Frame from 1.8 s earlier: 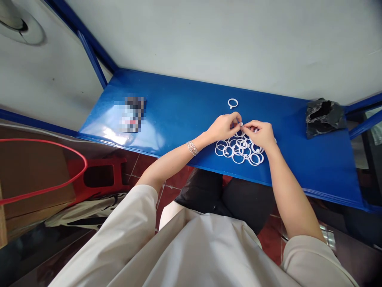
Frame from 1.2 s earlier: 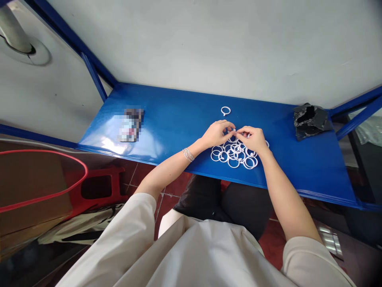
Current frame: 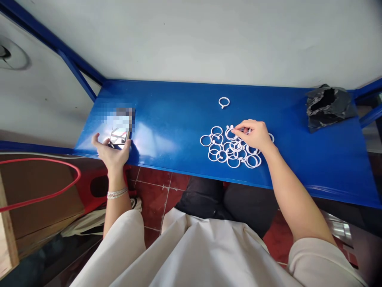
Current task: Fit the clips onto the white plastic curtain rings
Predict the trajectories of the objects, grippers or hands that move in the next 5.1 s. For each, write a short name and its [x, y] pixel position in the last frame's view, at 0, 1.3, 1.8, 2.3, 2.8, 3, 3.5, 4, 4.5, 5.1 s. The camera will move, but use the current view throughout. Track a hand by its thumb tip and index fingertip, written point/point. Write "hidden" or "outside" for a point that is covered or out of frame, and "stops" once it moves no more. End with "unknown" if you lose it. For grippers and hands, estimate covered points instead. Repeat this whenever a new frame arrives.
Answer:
white plastic curtain ring: [230, 133] [233, 132] [235, 130] [238, 127] [239, 128] [238, 129] [247, 126] [247, 126] [248, 126] [224, 104]
left hand: [130, 143]/[99, 135] [126, 140]/[104, 133] [222, 123]/[222, 115] [236, 123]/[239, 124] [232, 126]/[235, 127] [230, 124]/[235, 125] [242, 124]/[240, 123] [240, 122]/[235, 125] [240, 123]/[235, 125] [214, 109]/[214, 107]
right hand: [231, 129]/[233, 133] [231, 127]/[233, 132] [233, 126]/[235, 129] [236, 123]/[237, 129] [234, 126]/[241, 133] [235, 126]/[242, 133] [243, 118]/[241, 118] [237, 128]/[240, 126] [236, 127]/[237, 123] [250, 123]/[246, 119]

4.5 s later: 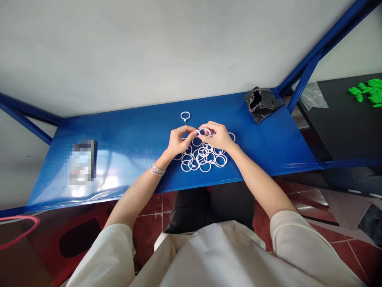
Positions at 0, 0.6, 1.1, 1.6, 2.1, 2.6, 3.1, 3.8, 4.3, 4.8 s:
white plastic curtain ring: [204, 132] [185, 118] stops
white plastic curtain ring: hidden [210, 130] [208, 131] [199, 131] [196, 135] [195, 135] [196, 135] [198, 134] stops
left hand: [198, 131]/[197, 133] [179, 123]/[178, 122] [194, 132]/[194, 131] [194, 130]/[196, 131] [194, 134]/[193, 136] [192, 134]/[193, 138] [192, 135]/[194, 138] [196, 132]/[196, 138] [200, 137]/[202, 130] [199, 135]/[200, 133]
right hand: [197, 136]/[198, 132] [212, 128]/[208, 125] [209, 128]/[208, 128] [201, 132]/[204, 132] [199, 138]/[200, 137] [193, 142]/[198, 141] [192, 143]/[200, 141] [196, 130]/[204, 137] [199, 128]/[205, 133] [198, 133]/[204, 132]

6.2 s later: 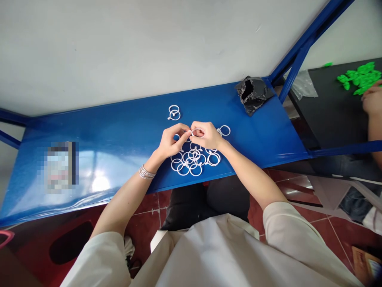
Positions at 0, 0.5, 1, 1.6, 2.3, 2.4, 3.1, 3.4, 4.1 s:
white plastic curtain ring: [195, 133] [182, 117] [175, 117] [172, 118] stops
white plastic curtain ring: hidden hidden [204, 129] [204, 129] [204, 129] [202, 130] [196, 130] [193, 130] [192, 132]
left hand: [191, 133]/[190, 134] [176, 118]/[174, 121] [169, 116]/[169, 117] [176, 121]/[174, 121] [193, 138]/[194, 134] [193, 139]/[195, 135] [194, 134]/[192, 135] [193, 132]/[191, 134] [191, 131]/[182, 144]
right hand: [191, 138]/[197, 136] [195, 123]/[196, 117] [218, 127]/[210, 124] [210, 134]/[211, 131] [199, 124]/[203, 121] [198, 126]/[199, 124] [188, 134]/[191, 128] [188, 134]/[192, 134] [191, 131]/[196, 140]

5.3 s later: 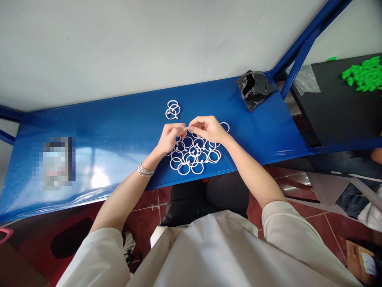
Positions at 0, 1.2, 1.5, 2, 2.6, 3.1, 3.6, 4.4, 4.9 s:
white plastic curtain ring: [187, 129] [189, 123] [189, 125] [192, 130] [192, 131] [192, 131] [197, 124] [182, 114] [171, 111]
left hand: [186, 125]/[177, 139] [187, 122]/[191, 131] [188, 122]/[190, 122] [190, 122]/[189, 124] [191, 123]/[190, 127] [190, 123]/[189, 127] [193, 126]/[191, 124] [183, 116]/[176, 117] [167, 112]/[164, 112]
right hand: [185, 130]/[188, 130] [190, 121]/[191, 124] [192, 120]/[192, 125] [188, 124]/[191, 131] [187, 126]/[192, 134] [189, 126]/[193, 136] [191, 121]/[195, 125] [194, 113]/[196, 116] [192, 124]/[194, 125]

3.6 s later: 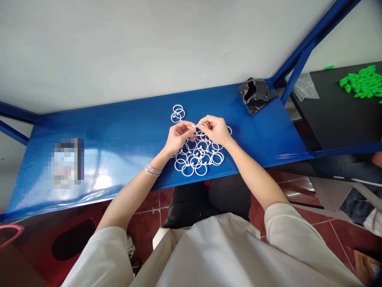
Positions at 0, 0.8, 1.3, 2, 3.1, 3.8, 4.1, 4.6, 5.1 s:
white plastic curtain ring: [202, 128] [188, 117] [176, 115] [169, 118] stops
white plastic curtain ring: hidden [197, 131] [197, 131] [200, 132] [195, 135] [192, 130] [188, 128] [188, 129] [181, 129]
left hand: [197, 129]/[195, 128] [189, 120]/[181, 121] [173, 116]/[170, 116] [192, 127]/[190, 125] [193, 137]/[187, 142] [193, 127]/[187, 138] [194, 128]/[187, 132] [191, 124]/[193, 128] [186, 120]/[187, 126]
right hand: [196, 125]/[199, 128] [199, 117]/[200, 120] [196, 128]/[198, 129] [199, 127]/[198, 128] [195, 133]/[197, 141] [193, 133]/[191, 133] [192, 133]/[192, 131] [190, 133]/[192, 131] [195, 122]/[199, 124]

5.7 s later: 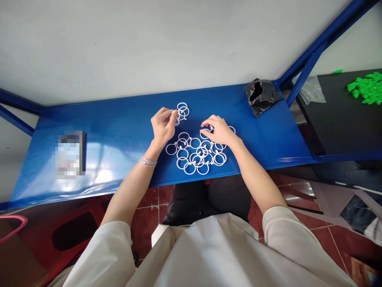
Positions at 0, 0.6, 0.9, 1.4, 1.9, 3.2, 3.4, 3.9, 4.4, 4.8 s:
white plastic curtain ring: [205, 132] [205, 130] [209, 125] [205, 127] [198, 128] [200, 135] [201, 136] [203, 135] [201, 130] [198, 131]
left hand: [177, 109]/[178, 120] [182, 112]/[179, 113] [176, 114]/[174, 107] [186, 120]/[186, 115] [200, 136]/[199, 132] [195, 142]/[195, 143] [196, 143]/[198, 145] [199, 140]/[201, 141] [203, 132]/[201, 132] [199, 128]/[199, 127]
right hand: [201, 131]/[201, 128] [204, 125]/[204, 127] [202, 121]/[204, 119] [200, 123]/[201, 122] [199, 128]/[200, 125] [200, 131]/[200, 132] [201, 132]/[201, 133] [201, 130]/[201, 131] [201, 119]/[202, 130] [200, 123]/[198, 130]

